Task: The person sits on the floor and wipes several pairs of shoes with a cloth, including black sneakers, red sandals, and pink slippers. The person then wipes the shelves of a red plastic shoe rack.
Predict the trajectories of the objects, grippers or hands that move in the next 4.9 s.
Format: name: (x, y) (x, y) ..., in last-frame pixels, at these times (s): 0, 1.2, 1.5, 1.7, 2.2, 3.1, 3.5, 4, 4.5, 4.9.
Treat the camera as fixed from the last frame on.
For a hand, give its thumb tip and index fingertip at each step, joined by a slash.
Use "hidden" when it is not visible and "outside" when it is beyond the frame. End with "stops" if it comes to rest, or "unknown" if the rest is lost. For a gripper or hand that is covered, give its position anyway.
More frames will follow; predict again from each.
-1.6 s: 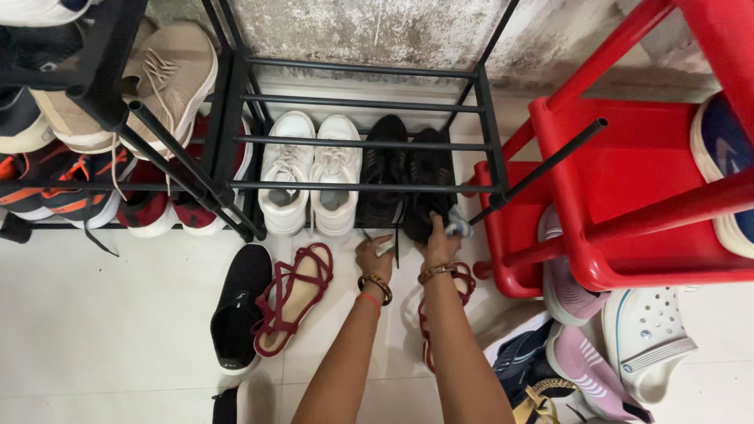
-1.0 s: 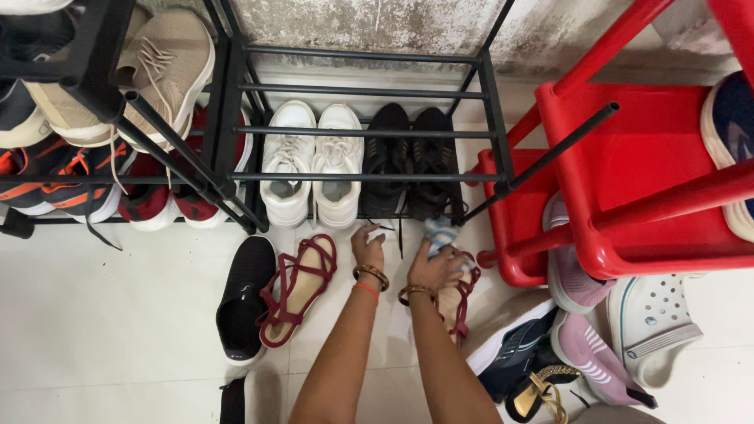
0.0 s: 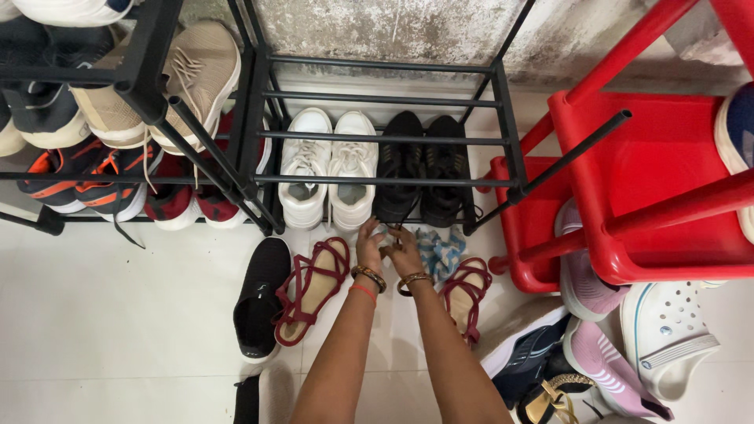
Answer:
blue and grey striped cloth: (439, 252) (439, 252) (439, 252) (439, 252) (409, 262) (355, 318) (367, 339) (389, 346) (419, 343) (425, 329)
black slip-on shoe with white sole: (262, 298) (262, 298) (262, 298) (262, 298) (262, 298) (260, 283) (258, 277) (250, 263) (381, 305) (391, 310)
left hand: (380, 236)/(373, 218) (381, 220)/(396, 224) (377, 222)/(390, 225) (376, 226)/(389, 231) (391, 255)/(388, 254) (250, 298)/(259, 280) (249, 307)/(258, 276) (235, 297)/(241, 269) (364, 324)/(372, 305) (377, 338)/(388, 314)
right hand: (384, 248)/(390, 230) (408, 196)/(410, 180) (381, 203)/(400, 181) (388, 197)/(408, 170) (383, 284)/(395, 255) (355, 309)/(363, 278) (369, 321)/(374, 292) (391, 328)/(396, 300) (424, 326)/(424, 297) (430, 318)/(429, 285)

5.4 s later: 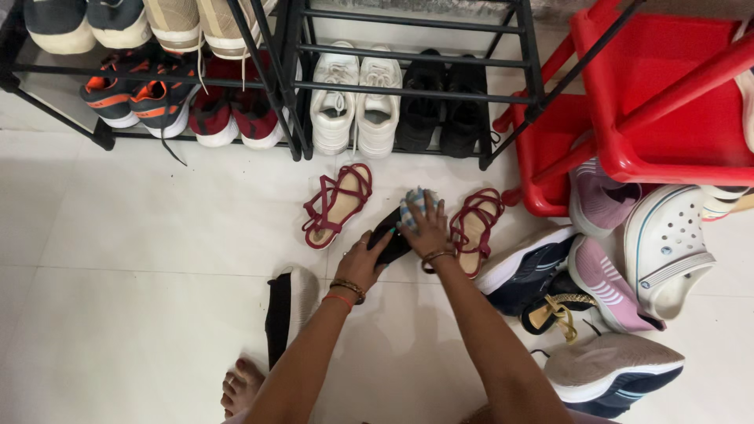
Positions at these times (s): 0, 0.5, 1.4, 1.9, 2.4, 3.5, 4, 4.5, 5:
blue and grey striped cloth: (415, 206) (416, 185) (420, 189) (386, 222) (438, 181) (429, 170) (394, 218) (445, 163) (394, 217)
black slip-on shoe with white sole: (391, 236) (392, 229) (398, 231) (414, 224) (403, 228) (404, 223) (416, 214) (406, 218) (419, 214)
left hand: (382, 267)/(390, 230) (377, 259)/(376, 217) (384, 263)/(368, 225) (385, 267)/(365, 228) (382, 268)/(359, 223) (386, 257)/(365, 222) (386, 257)/(363, 224) (387, 255)/(356, 219) (388, 258)/(364, 228)
right hand: (402, 229)/(408, 200) (405, 205)/(412, 182) (410, 198)/(422, 182) (374, 230)/(377, 219) (444, 181)/(452, 183) (439, 173)/(442, 167) (384, 221)/(383, 211) (449, 170)/(450, 172) (377, 222)/(380, 225)

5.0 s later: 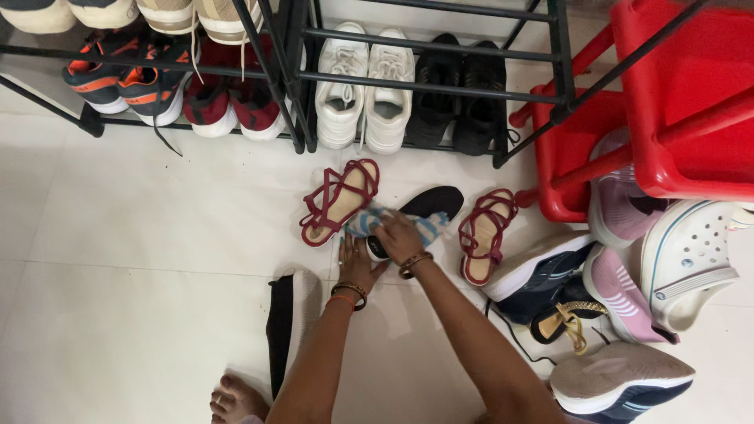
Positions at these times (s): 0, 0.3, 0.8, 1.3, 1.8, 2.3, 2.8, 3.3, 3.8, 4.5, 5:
blue and grey striped cloth: (395, 224) (412, 192) (418, 200) (410, 195) (426, 199) (389, 231) (443, 164) (408, 207) (437, 180) (371, 229) (452, 178)
black slip-on shoe with white sole: (419, 217) (407, 223) (406, 225) (407, 225) (406, 226) (425, 215) (406, 222) (411, 220) (406, 219) (420, 215) (410, 223)
right hand: (376, 227)/(378, 229) (421, 204)/(426, 184) (402, 211)/(405, 198) (427, 191)/(421, 192) (412, 220)/(416, 199) (382, 254)/(391, 234) (444, 183)/(442, 169) (389, 218)/(393, 201) (449, 181)/(451, 172) (369, 236)/(367, 224) (447, 191)/(448, 172)

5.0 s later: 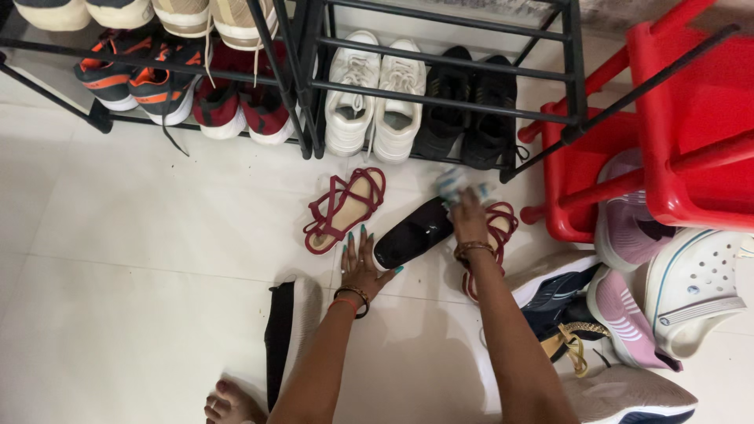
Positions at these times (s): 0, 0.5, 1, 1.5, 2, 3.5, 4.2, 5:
blue and grey striped cloth: (459, 187) (428, 229) (442, 236) (445, 267) (445, 267) (445, 267) (445, 267) (424, 256)
black slip-on shoe with white sole: (416, 232) (418, 229) (419, 231) (423, 227) (416, 221) outside outside (341, 54)
left hand: (397, 272)/(369, 237) (395, 272)/(368, 236) (400, 276)/(370, 238) (397, 276)/(374, 237) (395, 271)/(370, 236) (341, 107)/(309, 73) (355, 69)/(317, 21) (414, 288)/(429, 264)
right hand: (454, 202)/(456, 182) (416, 249)/(422, 231) (442, 256)/(446, 243) (390, 273)/(410, 249) (394, 259)/(411, 236) (328, 89)/(340, 37) (336, 31)/outside (426, 273)/(439, 244)

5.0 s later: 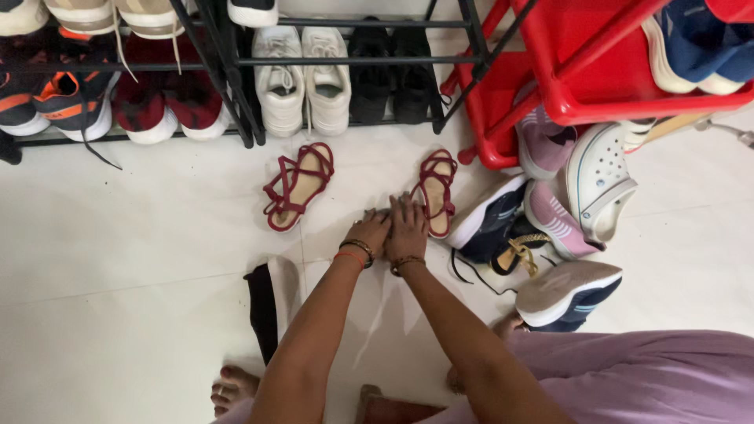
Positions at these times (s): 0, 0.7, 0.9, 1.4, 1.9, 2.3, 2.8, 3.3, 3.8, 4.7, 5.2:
blue and grey striped cloth: (384, 214) (372, 224) (335, 231) (317, 224) (417, 200) (413, 210) (382, 182) (377, 191) (364, 170) (372, 229) (398, 181)
black slip-on shoe with white sole: (271, 304) (271, 304) (271, 304) (277, 282) (349, 209) (375, 203) (361, 220) (354, 225) (353, 224) (382, 218) (370, 222)
left hand: (381, 242)/(389, 218) (358, 252)/(363, 240) (319, 252)/(327, 240) (301, 253)/(299, 249) (407, 229)/(424, 205) (358, 259)/(385, 225) (361, 253)/(320, 217) (354, 263)/(329, 223) (352, 260)/(328, 220) (353, 263)/(326, 230) (357, 258)/(333, 221)
right hand: (388, 225)/(393, 194) (368, 252)/(363, 231) (323, 253)/(327, 233) (302, 271)/(304, 232) (413, 221)/(406, 199) (426, 220)/(423, 211) (387, 193)/(396, 165) (359, 217)/(351, 194) (371, 172)/(382, 159) (333, 223)/(329, 218) (385, 201)/(386, 182)

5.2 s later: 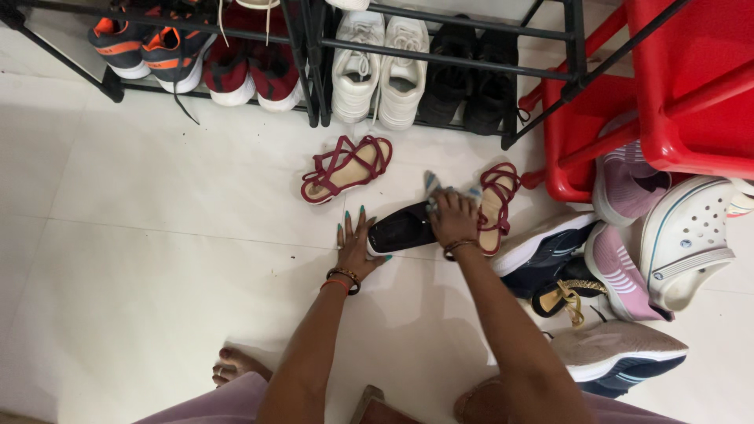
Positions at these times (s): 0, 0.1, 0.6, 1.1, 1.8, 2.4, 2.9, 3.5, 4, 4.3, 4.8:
blue and grey striped cloth: (448, 192) (438, 198) (367, 211) (449, 186) (381, 202) (433, 178) (400, 211) (429, 174) (435, 181) (418, 198) (348, 233)
black slip-on shoe with white sole: (409, 227) (409, 230) (417, 216) (408, 221) (416, 215) (408, 220) (418, 220) (408, 222) (409, 220) (415, 218) (420, 215)
left hand: (388, 261)/(373, 218) (388, 262)/(372, 221) (386, 256)/(364, 219) (392, 256)/(361, 210) (389, 260)/(365, 217) (390, 257)/(368, 218) (390, 257)/(368, 219) (392, 255)/(366, 218) (394, 255)/(368, 218) (394, 255)/(368, 217) (385, 258)/(366, 236)
right hand: (430, 211)/(435, 191) (422, 215)/(422, 202) (389, 218)/(382, 210) (435, 208)/(438, 183) (392, 210)/(381, 195) (427, 197)/(439, 177) (394, 215)/(397, 203) (459, 176)/(448, 177) (433, 197)/(433, 179) (411, 214)/(405, 196) (376, 235)/(369, 218)

